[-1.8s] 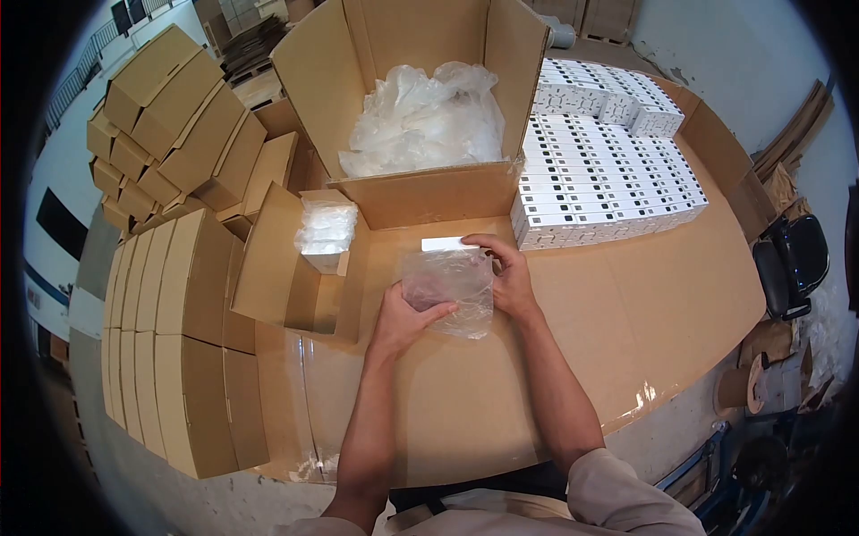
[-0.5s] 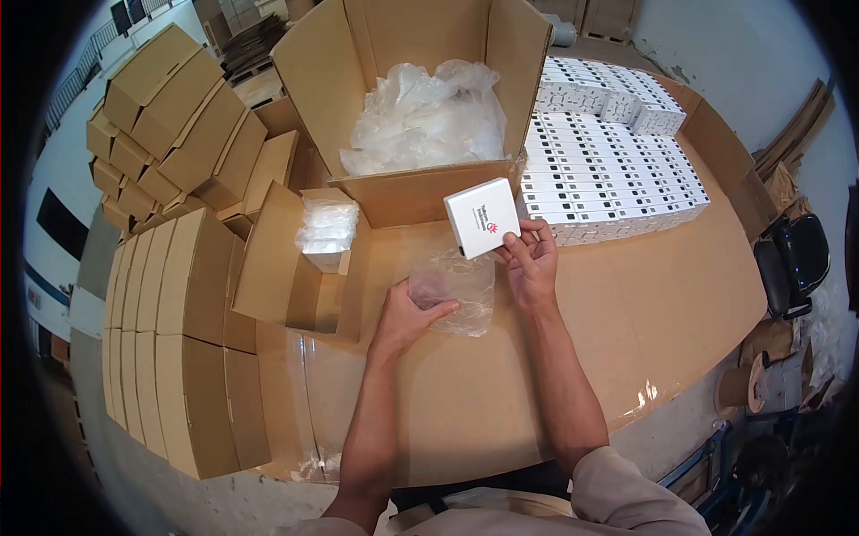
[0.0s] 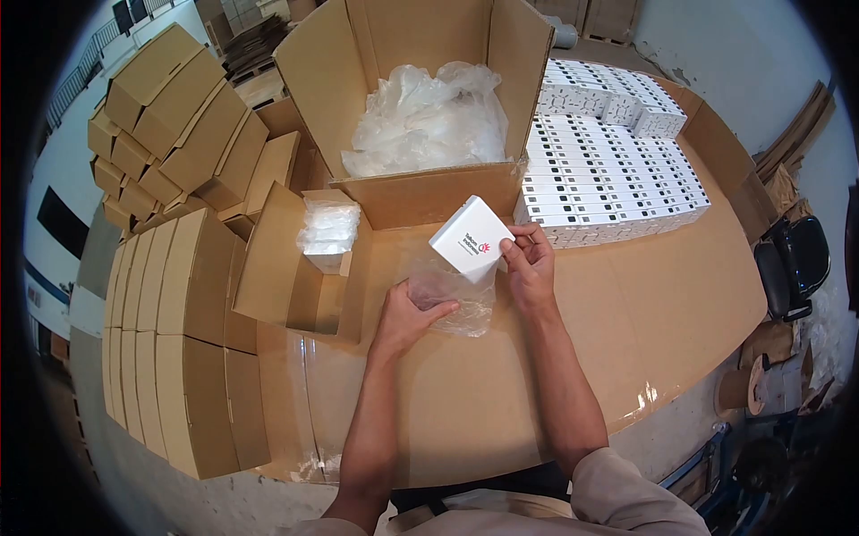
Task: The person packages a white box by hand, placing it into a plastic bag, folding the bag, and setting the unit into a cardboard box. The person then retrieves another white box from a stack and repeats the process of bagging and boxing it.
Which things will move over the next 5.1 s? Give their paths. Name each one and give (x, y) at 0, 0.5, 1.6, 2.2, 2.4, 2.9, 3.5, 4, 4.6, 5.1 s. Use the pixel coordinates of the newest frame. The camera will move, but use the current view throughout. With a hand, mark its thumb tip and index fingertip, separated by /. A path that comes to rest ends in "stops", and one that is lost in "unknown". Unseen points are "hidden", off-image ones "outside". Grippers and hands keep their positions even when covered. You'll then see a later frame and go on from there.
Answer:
small white box with red logo: (472, 239) (466, 250) (447, 256) (445, 264) (445, 271) (448, 286) (453, 288) (451, 284) stops
clear plastic bag: (454, 295) (454, 297) (443, 292) (447, 296) (446, 292) (448, 284) (452, 280) (450, 278) stops
left hand: (458, 307)/(443, 287) (457, 307)/(444, 290) (428, 268)/(426, 264) (403, 262)/(421, 270) (402, 261)/(419, 270) (405, 261)/(428, 262) (406, 263)/(428, 265) (423, 265)/(429, 253) (435, 272)/(431, 265) (431, 269)/(421, 273)
right hand: (503, 242)/(509, 232) (497, 245)/(502, 235) (461, 273)/(468, 227) (463, 272)/(464, 237) (464, 271)/(462, 245) (469, 266)/(466, 263) (471, 261)/(471, 242) (458, 279)/(456, 262) (463, 275)/(462, 268) (465, 267)/(473, 266)

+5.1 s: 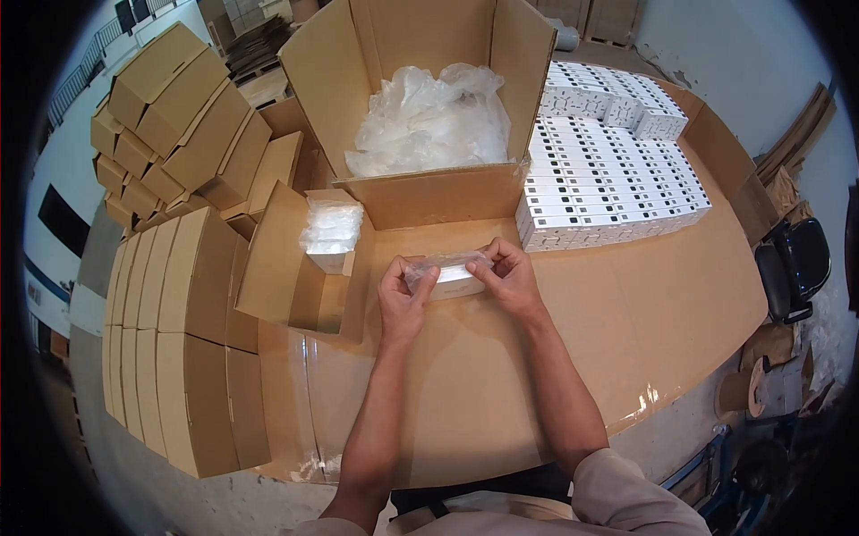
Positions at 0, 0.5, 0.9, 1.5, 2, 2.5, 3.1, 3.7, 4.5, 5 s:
small white box with red logo: (455, 279) (456, 278) (456, 279) (458, 278) (457, 278) (455, 276) (453, 275) (458, 275) (317, 237) (310, 254)
clear plastic bag: (451, 273) (450, 273) (449, 275) (449, 275) (452, 276) (453, 276) (449, 275) (452, 274) (312, 232) (305, 252)
left hand: (434, 269)/(424, 273) (434, 268)/(424, 274) (435, 268)/(423, 273) (433, 271)/(413, 254) (444, 283)/(435, 266) (447, 282)/(436, 270) (447, 278)/(431, 257) (437, 325)/(406, 288) (435, 378)/(419, 344) (437, 372)/(424, 341)
right hand: (467, 268)/(476, 266) (469, 287)/(461, 277) (469, 281)/(461, 264) (468, 280)/(464, 264) (469, 280)/(463, 263) (470, 279)/(463, 253) (467, 279)/(463, 259) (473, 277)/(470, 259) (352, 247)/(354, 233) (344, 255)/(339, 244)

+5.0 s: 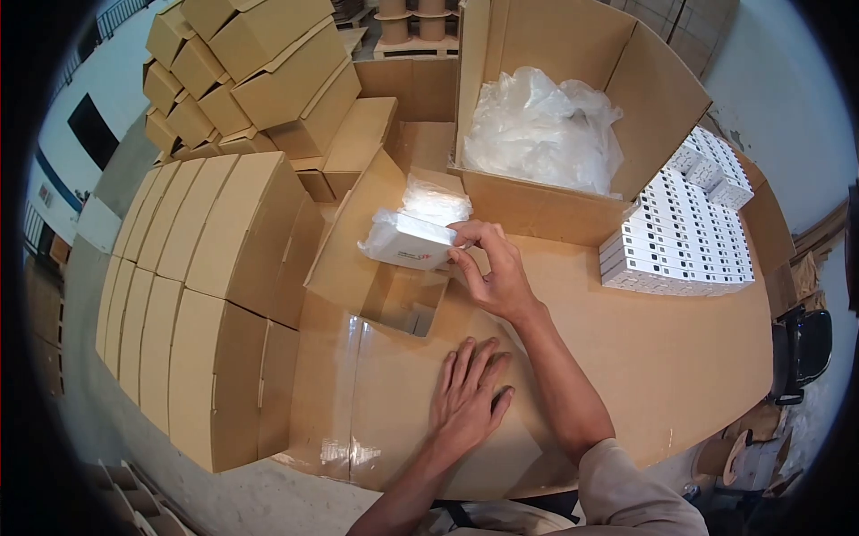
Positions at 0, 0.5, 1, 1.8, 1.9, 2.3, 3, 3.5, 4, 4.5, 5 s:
small white box with red logo: hidden hidden hidden hidden hidden hidden hidden (742, 203) (754, 212) (726, 263) (619, 286)
left hand: (510, 390)/(506, 357) (511, 389)/(507, 357) (511, 387)/(507, 356) (522, 379)/(521, 352) (525, 372)/(526, 344) (554, 302)/(549, 275) (552, 295)/(549, 258) (553, 295)/(550, 259) (555, 294)/(551, 258) (550, 311)/(547, 274) (534, 287)/(532, 273)
right hand: (455, 254)/(457, 241) (456, 256)/(455, 244) (445, 263)/(449, 257) (495, 258)/(491, 239) (518, 257)/(514, 249) (646, 259)/(639, 262) (723, 210)/(737, 185) (731, 210)/(741, 194) (752, 224)/(761, 215) (717, 266)/(723, 250) (609, 288)/(615, 273)

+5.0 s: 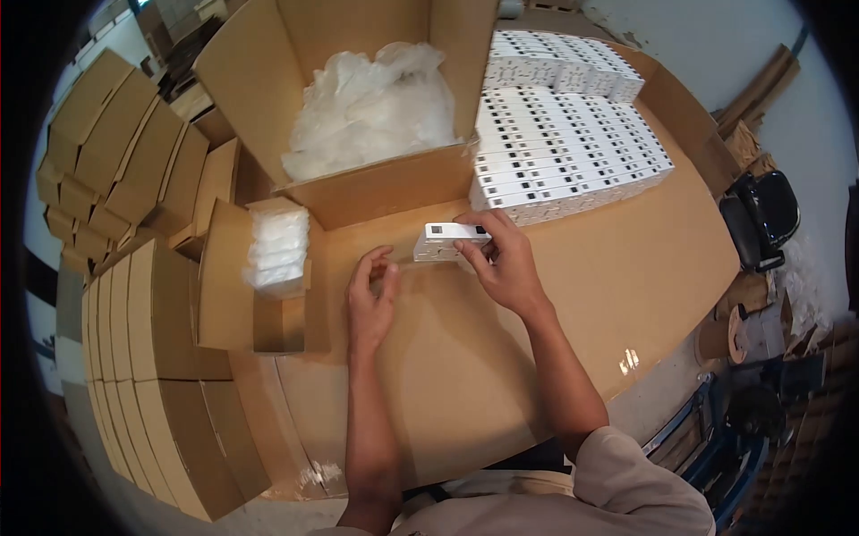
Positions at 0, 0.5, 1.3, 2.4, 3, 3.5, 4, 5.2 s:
small white box with red logo: (451, 241) (398, 247) (409, 247) stops
clear plastic bag: hidden hidden hidden (357, 135) (329, 127) (392, 259) (435, 298) (441, 291)
left hand: (392, 266)/(390, 253) (379, 258)/(377, 241) (389, 266)/(384, 247) (349, 132)/(345, 132) (312, 111)/(315, 111) (364, 253)/(360, 241) (421, 288)/(418, 277) (428, 288)/(419, 270)
right hand: (461, 242)/(463, 223) (430, 262)/(430, 249) (439, 256)/(443, 227) (453, 261)/(447, 225) (454, 261)/(448, 227) (463, 259)/(460, 230) (446, 285)/(446, 275) (465, 250)/(457, 250)

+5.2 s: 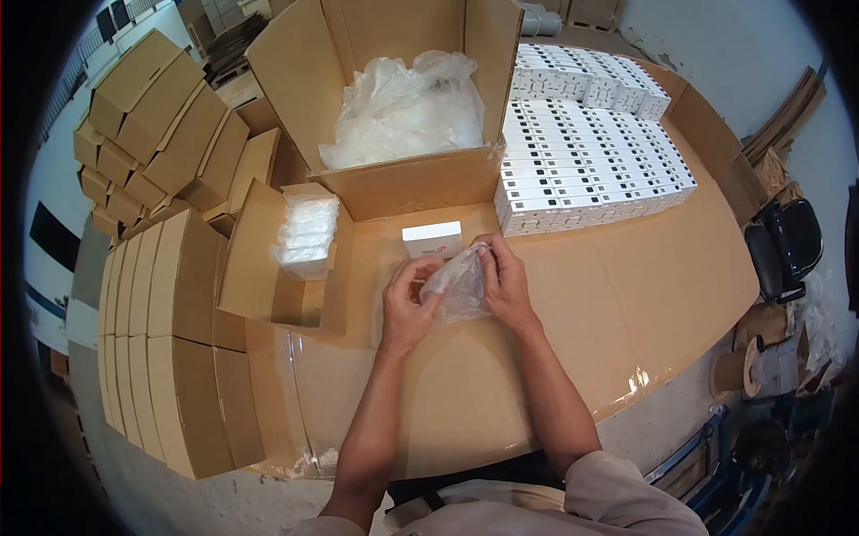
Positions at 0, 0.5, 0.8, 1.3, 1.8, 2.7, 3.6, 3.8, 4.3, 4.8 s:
clear plastic bag: (458, 284) (433, 283) (437, 278) (444, 280) (435, 263) (445, 294) (432, 291) (435, 293) stops
left hand: (445, 280)/(438, 262) (394, 260)/(405, 271) (393, 260)/(406, 271) (389, 262)/(406, 273) (422, 274)/(420, 271) (406, 262)/(415, 274) (440, 280)/(416, 260) (445, 285)/(420, 262) (449, 294)/(434, 272) (456, 303)/(439, 279)
right hand: (483, 246)/(476, 246) (449, 284)/(456, 267) (461, 277)/(468, 271) (471, 250)/(474, 269) (483, 244)/(477, 241) (469, 248)/(465, 270) (463, 254)/(468, 245) (458, 271)/(461, 261) (463, 284)/(460, 271) (435, 280)/(433, 278)

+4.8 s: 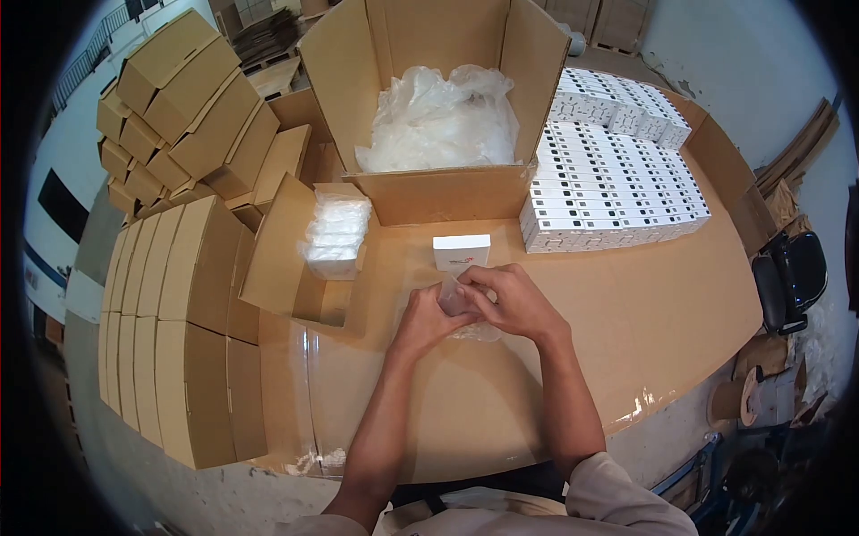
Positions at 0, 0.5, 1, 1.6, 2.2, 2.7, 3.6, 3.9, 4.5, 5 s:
small white box with red logo: (462, 252) (462, 252) (462, 247) (496, 215) (481, 240) (480, 253) (476, 269) (470, 268) (459, 263) (461, 276)
clear plastic bag: (463, 306) (456, 289) (459, 291) (463, 294) (463, 296) (463, 298) (463, 299) (462, 299) (454, 291) (460, 288)
left hand: (480, 314)/(464, 290) (469, 308)/(452, 284) (471, 312)/(453, 283) (474, 313)/(457, 288) (473, 311)/(456, 289) (474, 313)/(458, 290) (475, 312)/(460, 287) (471, 301)/(459, 279) (422, 264)/(440, 265) (417, 262)/(434, 271)
right hand: (466, 290)/(464, 288) (494, 254)/(491, 229) (485, 258)/(478, 237) (522, 233)/(531, 228) (513, 243)/(523, 241) (512, 250)/(519, 244) (499, 254)/(505, 247) (493, 254)/(499, 247) (478, 274)/(478, 241) (481, 270)/(476, 252)

